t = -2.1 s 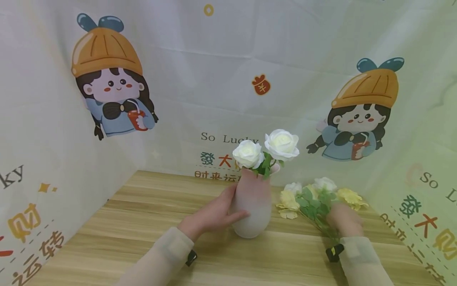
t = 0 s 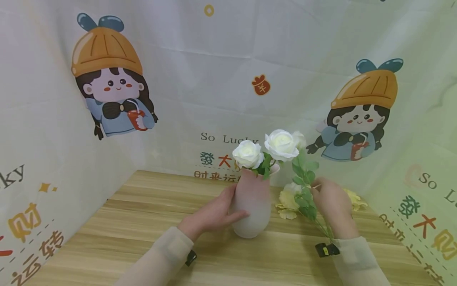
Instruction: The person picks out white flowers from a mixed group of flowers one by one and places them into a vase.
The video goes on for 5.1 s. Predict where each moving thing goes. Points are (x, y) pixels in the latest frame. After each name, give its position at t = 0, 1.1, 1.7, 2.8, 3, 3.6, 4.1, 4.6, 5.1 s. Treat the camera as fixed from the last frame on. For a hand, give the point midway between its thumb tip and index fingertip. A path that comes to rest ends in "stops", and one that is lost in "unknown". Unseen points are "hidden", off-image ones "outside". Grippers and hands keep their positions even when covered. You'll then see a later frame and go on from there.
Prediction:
white rose with leafy stem: (298, 143) (298, 126) (299, 116) (293, 104) (294, 100) (315, 87) (352, 82) (417, 105) (411, 106)
right hand: (301, 183) (300, 173) (299, 168) (290, 160) (289, 158) (294, 153) (303, 149) (315, 147) (305, 146)

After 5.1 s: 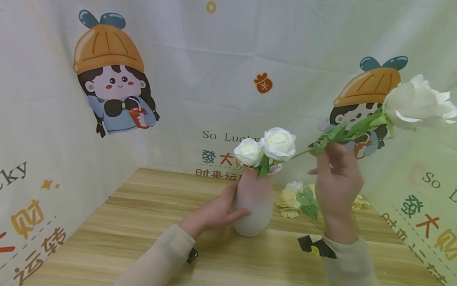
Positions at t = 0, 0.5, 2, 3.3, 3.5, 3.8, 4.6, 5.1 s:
white rose with leafy stem: (416, 105) (358, 115) (310, 134) (283, 151) (287, 149) stops
right hand: (308, 145) (284, 155) (283, 154) (270, 163) (271, 161) (271, 159) (283, 165) (293, 173)

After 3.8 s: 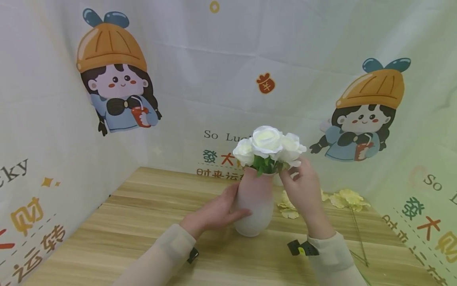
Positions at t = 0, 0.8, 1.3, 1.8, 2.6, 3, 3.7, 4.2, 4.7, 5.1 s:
white rose with leafy stem: (294, 188) (294, 188) (294, 188) (294, 188) (294, 188) (295, 189) (294, 188) (294, 185) (295, 179) (292, 171)
right hand: (273, 160) (285, 165) (295, 173) (303, 185) (317, 216) (315, 218) (313, 217) (314, 216) (317, 212) (317, 207)

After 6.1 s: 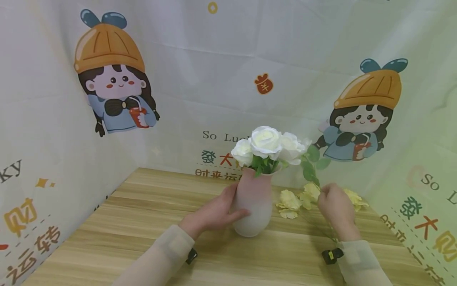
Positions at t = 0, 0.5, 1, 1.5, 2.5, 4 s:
white rose with leafy stem: (303, 147) (307, 137) (302, 134) (311, 132) (319, 127) (313, 99)
right hand: (312, 189) (311, 181) (310, 178) (310, 176) (309, 173) (297, 156)

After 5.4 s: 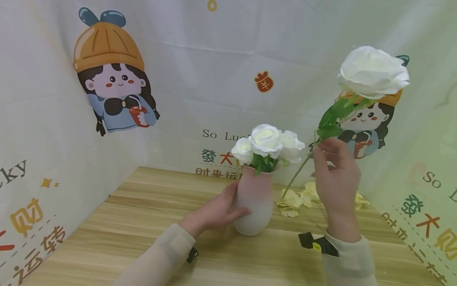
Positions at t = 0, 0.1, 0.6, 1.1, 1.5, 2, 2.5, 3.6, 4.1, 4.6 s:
white rose with leafy stem: (373, 75) (390, 75) (448, 99) (427, 127) (446, 115) (383, 108) (369, 122) (340, 123) (342, 125) (347, 120)
right hand: (307, 145) (311, 144) (328, 140) (345, 141) (326, 142) (295, 148) (287, 152) (277, 156) stops

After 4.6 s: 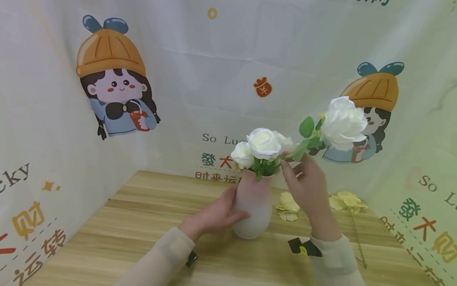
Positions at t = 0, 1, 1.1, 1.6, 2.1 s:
white rose with leafy stem: (343, 124) (298, 139) (297, 140) (294, 140) hidden
right hand: (275, 157) (265, 165) (265, 167) (272, 159) unknown

